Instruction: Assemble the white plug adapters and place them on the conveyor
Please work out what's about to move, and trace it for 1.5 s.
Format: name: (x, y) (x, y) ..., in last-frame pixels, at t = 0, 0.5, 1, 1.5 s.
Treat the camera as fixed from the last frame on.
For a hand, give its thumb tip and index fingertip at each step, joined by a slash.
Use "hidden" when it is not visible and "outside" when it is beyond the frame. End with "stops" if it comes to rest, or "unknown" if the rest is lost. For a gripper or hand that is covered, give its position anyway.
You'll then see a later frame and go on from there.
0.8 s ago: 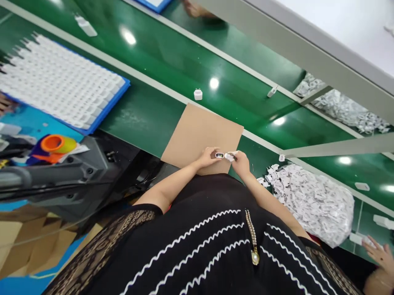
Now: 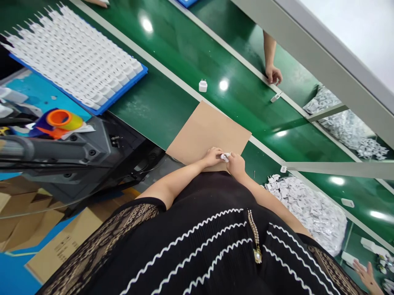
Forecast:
right hand: (229, 160)/(226, 160) (228, 159)/(226, 159) (227, 159)/(225, 159) (230, 163)/(232, 153)

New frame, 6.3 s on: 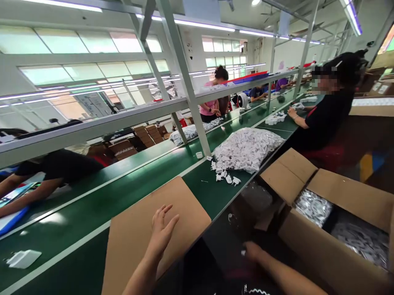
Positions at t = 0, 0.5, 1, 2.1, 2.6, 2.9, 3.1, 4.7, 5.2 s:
white adapter housing: (199, 155) (199, 155) (199, 155) (199, 155) (199, 155) (199, 155) (199, 155) hidden (181, 205)
left hand: (175, 213)/(173, 205) (204, 251)/(199, 247) (193, 267)/(193, 271) unknown
right hand: (240, 241)/(242, 237) (272, 242)/(274, 237) (282, 245)/(278, 242) (281, 250)/(275, 239) (279, 265)/(273, 257) (280, 260)/(273, 255) (281, 257)/(275, 255) (267, 233)/(263, 230) (208, 159)/(209, 158)

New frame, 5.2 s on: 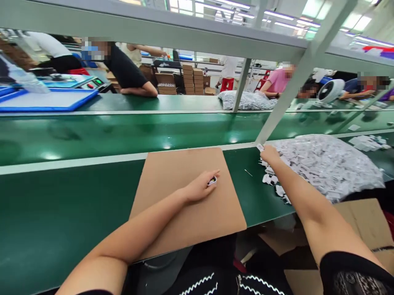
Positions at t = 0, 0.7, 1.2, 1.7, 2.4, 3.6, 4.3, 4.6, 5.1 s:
white adapter housing: (212, 181) (202, 170) (201, 168) (198, 166) (193, 167) (195, 180) (219, 179) (230, 181) (207, 141)
white two-pin plug cap: (260, 147) (235, 149) (220, 167) (205, 167) (199, 167) (205, 174) (220, 177) (229, 180) (206, 139)
left hand: (217, 187)/(222, 168) (211, 177)/(216, 165) (214, 176)/(211, 171) (215, 174)/(212, 173) (214, 174)/(211, 173) (215, 176)/(210, 175) (214, 178)/(215, 171) (213, 177)/(212, 170) (198, 141)/(192, 142)
right hand: (262, 152)/(262, 150) (231, 150)/(234, 145) (219, 166)/(219, 163) (211, 168)/(207, 162) (210, 168)/(206, 163) (216, 169)/(207, 167) (211, 173)/(210, 165) (210, 173)/(220, 159) (216, 168)/(219, 162)

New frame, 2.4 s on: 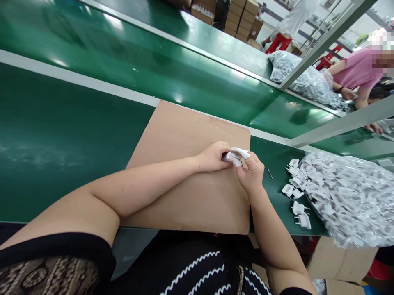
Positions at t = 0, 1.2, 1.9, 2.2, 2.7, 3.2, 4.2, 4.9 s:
white adapter housing: (227, 157) hidden hidden (341, 264) (265, 128) (310, 137) hidden hidden
white two-pin plug cap: (233, 158) (247, 190) (309, 233) (306, 228) (259, 120) (302, 123) hidden hidden
left hand: (235, 164)/(230, 161) (235, 167)/(229, 162) (233, 169)/(236, 160) (231, 166)/(231, 156) (227, 112)/(220, 111) (241, 129)/(231, 106) (238, 163)/(241, 160) (237, 166)/(239, 168)
right hand: (235, 156)/(232, 149) (238, 158)/(229, 151) (233, 162)/(235, 152) (230, 160)/(248, 148) (238, 156)/(243, 150) (239, 156)/(241, 151) (240, 160)/(237, 149) (236, 164)/(233, 148)

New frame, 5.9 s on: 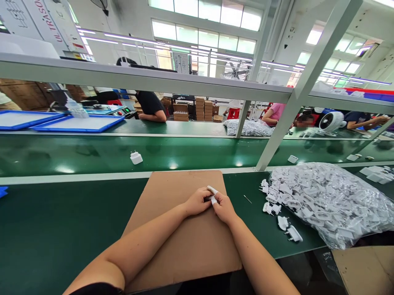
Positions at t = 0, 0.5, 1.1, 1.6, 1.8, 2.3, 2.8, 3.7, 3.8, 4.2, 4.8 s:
right hand: (213, 201)/(207, 190) (212, 201)/(206, 191) (212, 200)/(206, 190) (211, 199)/(208, 192) (209, 199)/(208, 194) (210, 199)/(208, 197) (210, 199)/(208, 197) (208, 192)/(211, 185) stops

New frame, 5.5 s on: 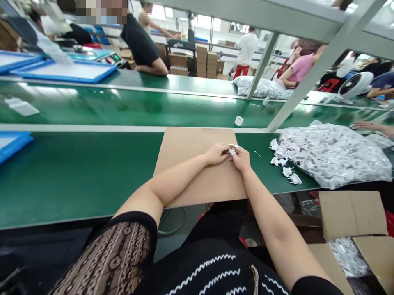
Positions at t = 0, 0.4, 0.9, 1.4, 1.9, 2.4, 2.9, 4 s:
white adapter housing: (239, 121) (239, 121) (229, 120) (230, 132) (227, 145) (226, 144) stops
white two-pin plug cap: hidden hidden (274, 142) (262, 142) (242, 139) (238, 142) (231, 147) (229, 150)
left hand: (229, 155)/(231, 154) (230, 155)/(230, 148) (231, 126)/(224, 119) (227, 138)/(231, 132) (230, 155)/(228, 150) (230, 156)/(229, 151) stops
right hand: (230, 151)/(228, 145) (251, 149)/(250, 141) (272, 150)/(269, 149) (261, 144)/(257, 139) (238, 138)/(239, 136) (235, 138)/(235, 139) (231, 147)/(229, 142) (233, 150)/(227, 150)

